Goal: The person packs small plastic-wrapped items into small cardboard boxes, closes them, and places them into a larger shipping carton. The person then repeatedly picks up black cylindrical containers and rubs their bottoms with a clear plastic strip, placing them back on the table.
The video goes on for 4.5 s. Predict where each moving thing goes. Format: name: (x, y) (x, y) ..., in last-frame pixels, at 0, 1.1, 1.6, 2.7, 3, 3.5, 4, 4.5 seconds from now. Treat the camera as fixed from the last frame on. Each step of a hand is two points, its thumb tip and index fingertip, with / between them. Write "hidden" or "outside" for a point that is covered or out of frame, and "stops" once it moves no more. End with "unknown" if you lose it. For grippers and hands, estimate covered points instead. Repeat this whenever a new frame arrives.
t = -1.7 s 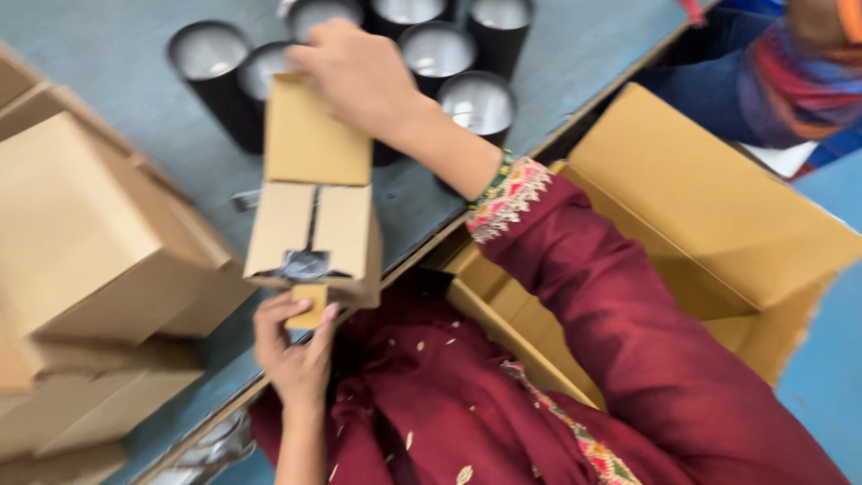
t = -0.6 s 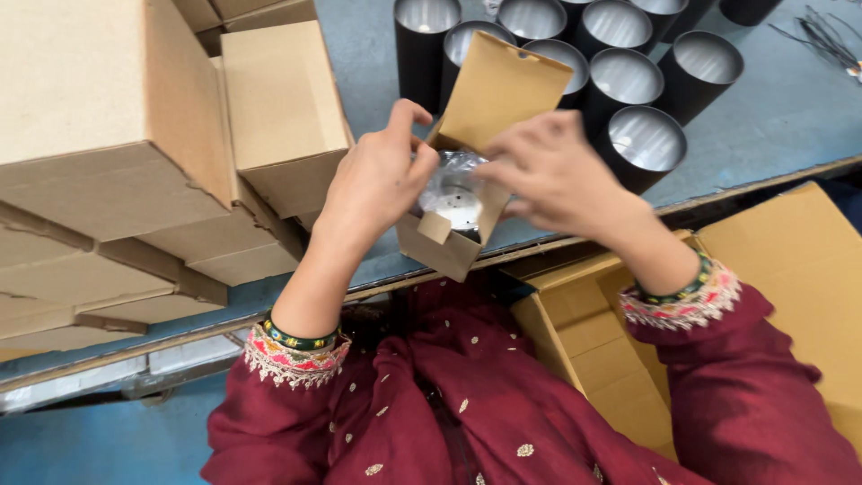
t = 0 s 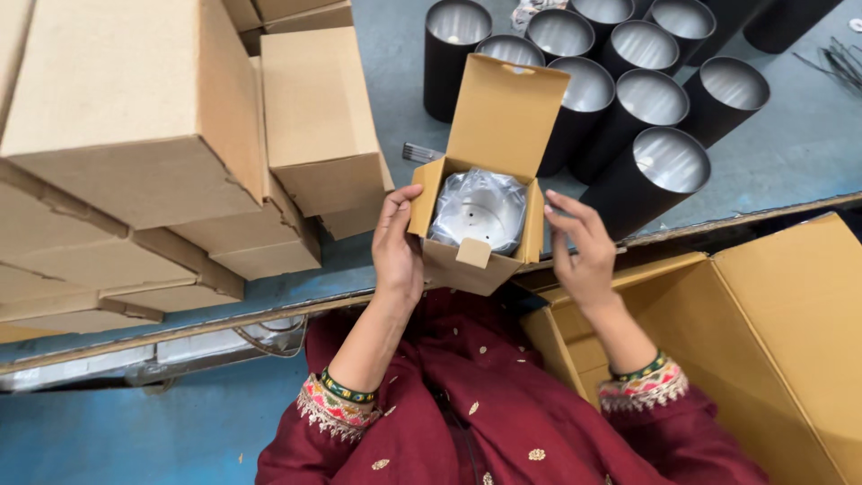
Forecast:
small cardboard box: (478, 222) (482, 236) (480, 240) (466, 228) (467, 224) (501, 250) (470, 211) (476, 212)
clear plastic bag: (480, 209) (495, 215) (501, 213) (464, 198) (464, 180) (513, 247) (477, 195) (474, 195)
black metal cylinder: (478, 216) (489, 230) hidden (460, 222) (462, 204) (544, 146) (677, 255) (589, 165)
left hand: (404, 203)/(416, 188) (474, 213)/(436, 214) (494, 241)/(486, 232) (498, 280)/(409, 229) (492, 271)/(411, 210) (540, 272)/(445, 187) (473, 233)/(487, 206) (508, 251)/(494, 240)
right hand: (556, 224)/(550, 213) (521, 285)/(543, 243) (522, 282)/(525, 263) (504, 260)/(503, 250) (507, 244)/(493, 236) (608, 194)/(625, 168) (701, 290)/(717, 282) (581, 206)/(578, 179)

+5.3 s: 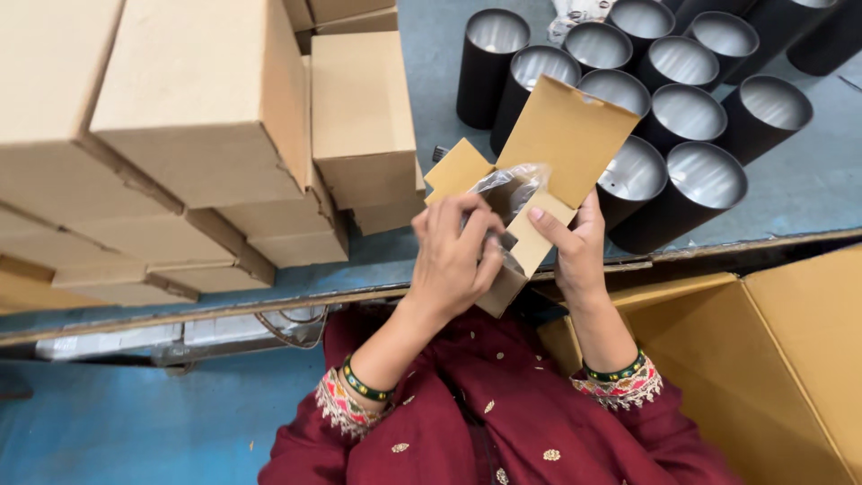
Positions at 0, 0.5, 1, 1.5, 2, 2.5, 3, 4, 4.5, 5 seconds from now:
small cardboard box: (515, 222) (517, 231) (514, 231) (520, 224) (510, 209) (509, 210) (512, 210) (508, 214) (618, 103) (335, 66)
clear plastic bag: (506, 193) (502, 208) (499, 218) (514, 234) hidden hidden hidden hidden hidden hidden
left hand: (493, 241)/(496, 231) (498, 274)/(495, 250) (504, 289)/(448, 202) (507, 277)/(499, 234) (506, 279)/(461, 217) (497, 292)/(480, 233) (495, 249)/(475, 224) (489, 252)/(479, 220) (447, 256)/(446, 245) (435, 253)/(436, 248)
right hand: (534, 212)/(553, 173) (534, 223)/(559, 183) (543, 202)/(564, 168) (566, 178)/(561, 162) (504, 238)/(501, 226) (499, 280)/(505, 234) (502, 248)/(509, 238) (505, 246)/(491, 178) (645, 194)/(693, 94) (318, 135)/(400, 55)

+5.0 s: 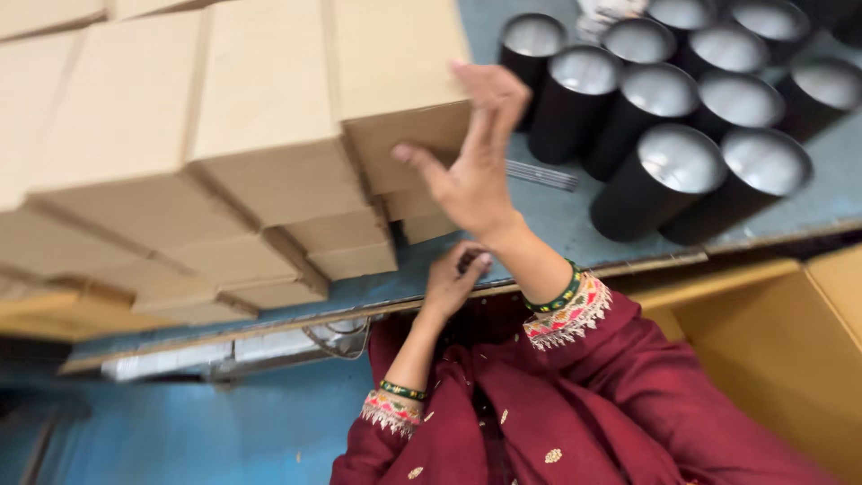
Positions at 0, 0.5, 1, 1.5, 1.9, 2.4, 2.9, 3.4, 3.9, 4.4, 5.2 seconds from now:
small cardboard box: (401, 81) (439, 148) stops
black metal cylinder: (741, 186) (741, 186) (741, 186) (741, 186) (741, 186) (740, 193) (737, 294) (603, 301) (601, 311) stops
clear plastic strip with pins: (541, 175) (511, 168) (519, 190) (545, 272) (514, 313) (512, 314) (512, 308) (533, 300) (536, 327) (535, 330) (550, 331)
black round disc with holes: hidden hidden hidden hidden hidden hidden (671, 269) (562, 312) (553, 320) (549, 323) (539, 324)
left hand: (485, 257)/(485, 253) (484, 261)/(485, 255) (494, 263)/(491, 257) (537, 273)/(543, 253) (512, 315)/(512, 288) (515, 325)/(510, 300) (514, 320)/(510, 292) (530, 317)/(527, 282) (531, 335)/(538, 317) (533, 346)/(542, 331) (544, 346)/(549, 321)
right hand: (392, 148)/(473, 65) (529, 194)/(526, 165) (543, 201)/(542, 192) (570, 291)/(570, 286) (745, 208)/(773, 196) (720, 213)/(776, 131) (819, 326)/(793, 282) (670, 289)/(628, 255) (669, 301)/(626, 265) (665, 300)/(622, 266) (661, 307)/(620, 268)

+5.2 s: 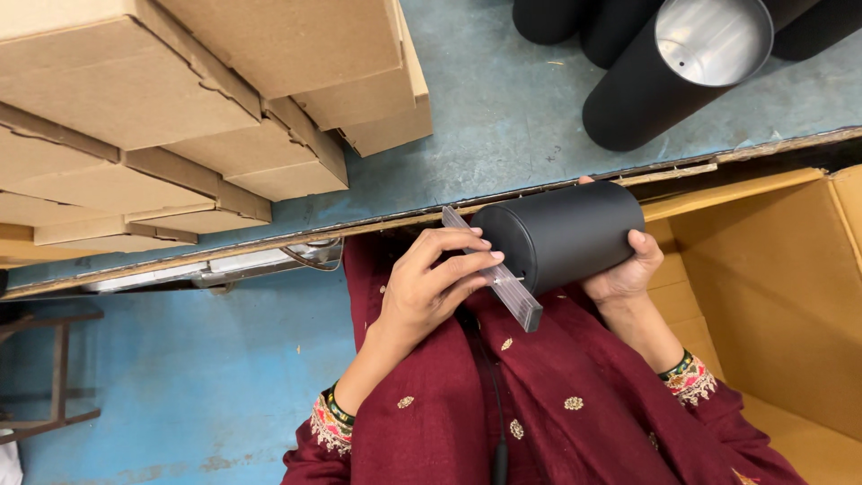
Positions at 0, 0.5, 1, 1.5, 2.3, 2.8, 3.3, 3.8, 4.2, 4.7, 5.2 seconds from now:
black metal cylinder: (562, 236) (563, 238) (565, 239) (566, 242) (563, 249) (578, 235) (595, 220) (593, 211) (579, 234) (668, 242) (821, 240)
clear plastic strip with pins: (493, 271) (493, 271) (498, 271) (501, 276) (485, 277) (501, 260) (509, 229) (495, 206) (489, 175) (477, 215) (516, 123)
black round disc with holes: (501, 248) (500, 250) (502, 251) (502, 253) (491, 268) (514, 250) (528, 228) (502, 223) (490, 212) (480, 202) (509, 135)
left hand: (491, 282)/(494, 257) (491, 279)/(496, 255) (497, 279)/(502, 259) (501, 288)/(508, 265) (485, 255)/(461, 215) (495, 269)/(500, 229) (494, 229)/(505, 194) (496, 226)/(483, 206) (492, 206)/(504, 204) (468, 190)/(486, 185) (500, 156)/(503, 101)
right hand: (635, 234)/(599, 185) (637, 236)/(598, 183) (639, 236)/(594, 183) (641, 238)/(592, 184) (638, 250)/(601, 189) (654, 236)/(616, 174) (671, 228)/(643, 164) (671, 234)/(653, 150) (616, 291)/(681, 173) (684, 298)/(769, 184) (772, 278)/outside

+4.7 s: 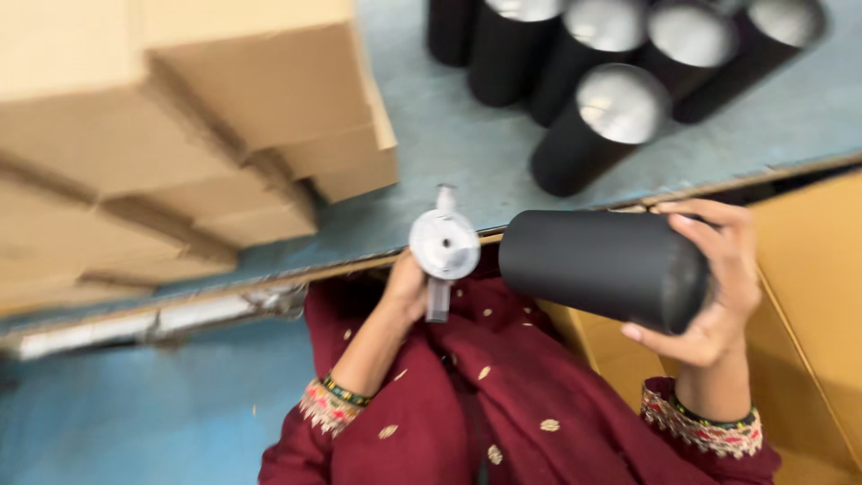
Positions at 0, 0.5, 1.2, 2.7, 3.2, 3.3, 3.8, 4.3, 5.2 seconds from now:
black metal cylinder: (603, 267) (727, 263) (793, 134) outside outside outside hidden hidden hidden
black metal cylinder: hidden (752, 56) (752, 56) (749, 65) (689, 246) (615, 258) (522, 267) stops
clear plastic strip with pins: (442, 256) (474, 172) (432, 181) (454, 180) (444, 208) (450, 213) (439, 253) (464, 285) (485, 292)
black round disc with holes: (444, 244) (468, 183) (468, 193) stops
black round disc with holes: hidden hidden hidden hidden (673, 224) (582, 257) (483, 272) (483, 274) (472, 274)
left hand: (433, 233)/(449, 228) (461, 201)/(462, 154) (431, 207)/(413, 184) (439, 204)/(428, 184) (436, 219)/(451, 208) (447, 230)/(458, 213) (436, 273)/(431, 243) (443, 284)/(447, 254) (469, 300)/(479, 266)
right hand: (625, 318)/(675, 219) (695, 300)/(786, 231) (759, 144)/(841, 114) (724, 79)/outside (750, 276)/(714, 214) (690, 272)/(649, 218) (586, 256)/(540, 219) (586, 258)/(540, 228) (580, 266)/(539, 232)

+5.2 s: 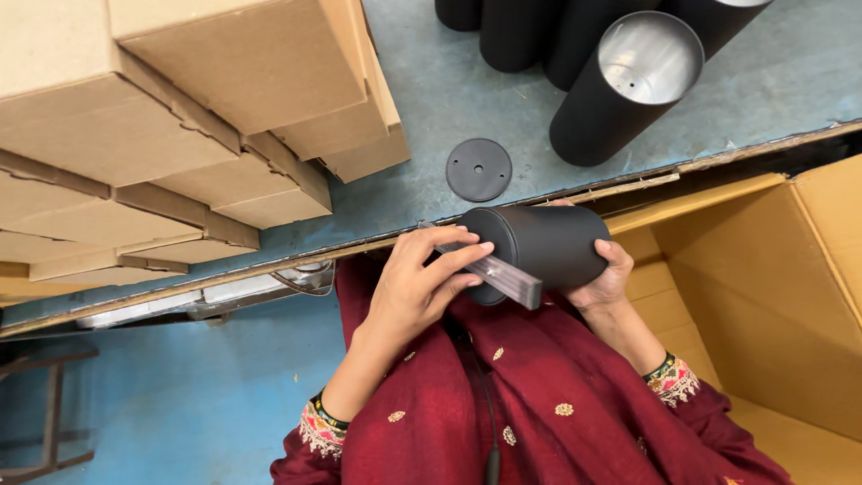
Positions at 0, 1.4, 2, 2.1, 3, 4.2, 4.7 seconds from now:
black metal cylinder: (539, 251) (551, 236) (552, 231) (544, 235) (732, 235) outside outside
clear plastic strip with pins: (492, 272) (476, 255) (464, 224) (459, 240) (476, 139) (433, 184) (442, 179)
black round disc with holes: (483, 252) (485, 239) (474, 237) (462, 238) (471, 164) (479, 166) (479, 166)
left hand: (476, 280)/(485, 245) (458, 231)/(455, 195) (464, 237)/(462, 220) (452, 227)/(463, 211) (471, 154)/(458, 149) (431, 181)/(443, 180) (440, 178)/(451, 178)
right hand: (601, 242)/(558, 205) (622, 244)/(599, 181) (618, 252)/(614, 171) (604, 275)/(623, 180) (740, 279)/(843, 202) outside outside

